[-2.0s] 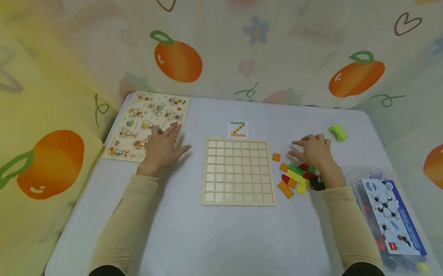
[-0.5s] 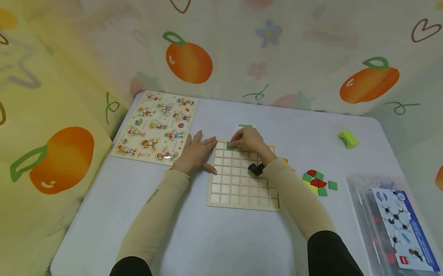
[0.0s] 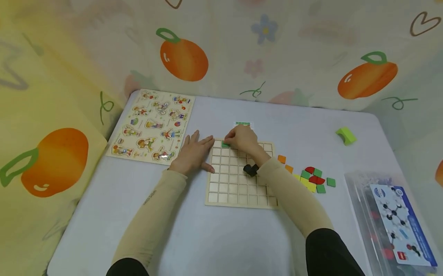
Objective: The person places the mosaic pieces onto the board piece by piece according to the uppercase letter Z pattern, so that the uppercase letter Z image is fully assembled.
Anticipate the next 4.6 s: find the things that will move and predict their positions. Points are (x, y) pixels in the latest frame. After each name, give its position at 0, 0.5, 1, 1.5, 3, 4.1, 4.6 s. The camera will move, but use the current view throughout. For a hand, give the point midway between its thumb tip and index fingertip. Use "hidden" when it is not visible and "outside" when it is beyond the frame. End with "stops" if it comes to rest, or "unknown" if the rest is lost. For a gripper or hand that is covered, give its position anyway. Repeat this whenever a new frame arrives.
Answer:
green square tile: (318, 172) (318, 172) (317, 172) (294, 151) (234, 144) stops
green square tile: (331, 182) (331, 182) (331, 182) hidden hidden (326, 175) (257, 144)
right hand: (221, 141) (288, 151) (312, 172) (290, 151) (267, 154) (320, 173) (254, 142)

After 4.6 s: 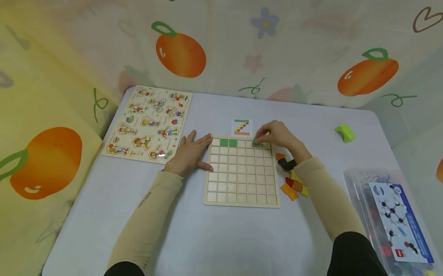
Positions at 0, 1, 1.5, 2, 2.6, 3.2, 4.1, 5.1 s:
green square tile: (256, 143) (241, 143) stops
green square tile: (304, 172) (304, 172) (304, 172) (304, 172) (284, 153) (251, 143) stops
right hand: (252, 141) (238, 142) (278, 151) (300, 173) (280, 154) (247, 141) (284, 154) (315, 188)

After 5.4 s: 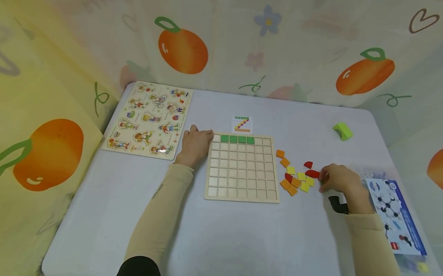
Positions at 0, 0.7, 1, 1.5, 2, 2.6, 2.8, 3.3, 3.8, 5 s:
green square tile: (322, 183) (325, 182) (305, 164) (259, 140) stops
red quarter-circle tile: (308, 165) (308, 165) (308, 165) (308, 165) (308, 165) (308, 165) (308, 165) (308, 163) (287, 149) (259, 149)
right hand: (316, 187) (320, 182) (298, 162) (253, 138) (253, 141) (278, 151) (290, 160) (302, 165) (283, 150) (258, 148)

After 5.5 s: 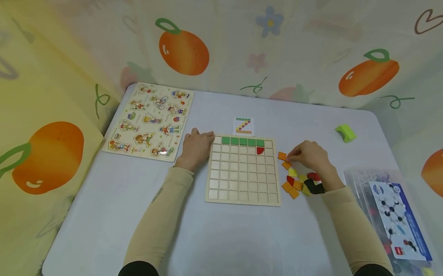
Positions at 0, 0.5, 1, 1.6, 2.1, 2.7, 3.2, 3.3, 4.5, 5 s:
yellow square tile: (292, 172) (292, 173) (291, 169) (256, 149) (251, 150) stops
red quarter-circle tile: (318, 177) (318, 177) (318, 177) (318, 177) (318, 177) (318, 177) (318, 177) (318, 177) (285, 163) (253, 159)
right hand: (282, 160) (288, 173) (288, 169) (253, 148) (247, 150) (262, 151) (291, 168) (294, 170) (280, 163) (247, 158)

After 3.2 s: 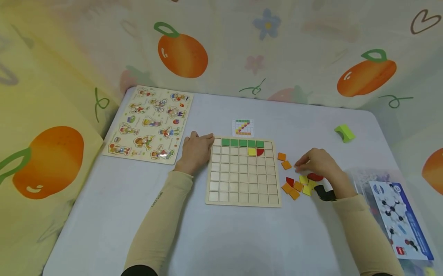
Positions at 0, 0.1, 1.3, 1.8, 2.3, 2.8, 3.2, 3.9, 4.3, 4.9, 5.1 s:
red quarter-circle tile: (319, 178) (319, 178) (284, 164) (252, 160) stops
yellow square tile: (304, 179) (304, 179) (304, 179) (304, 179) (304, 179) (304, 179) (304, 179) (303, 176) (265, 159) (243, 160) (242, 159)
right hand: (291, 168) (294, 171) (279, 164) (247, 159) (246, 159) (276, 159) (296, 174) (298, 174) (263, 157) (240, 158) (239, 159)

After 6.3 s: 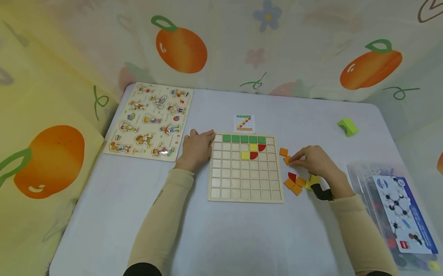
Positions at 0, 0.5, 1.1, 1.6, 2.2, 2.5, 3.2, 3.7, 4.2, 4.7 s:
red quarter-circle tile: (292, 176) (292, 176) (294, 167) (289, 165) (247, 164) stops
right hand: (285, 164) (292, 171) (289, 168) (283, 166) (243, 163) (238, 164) (253, 159) (293, 168) (307, 179) (307, 177)

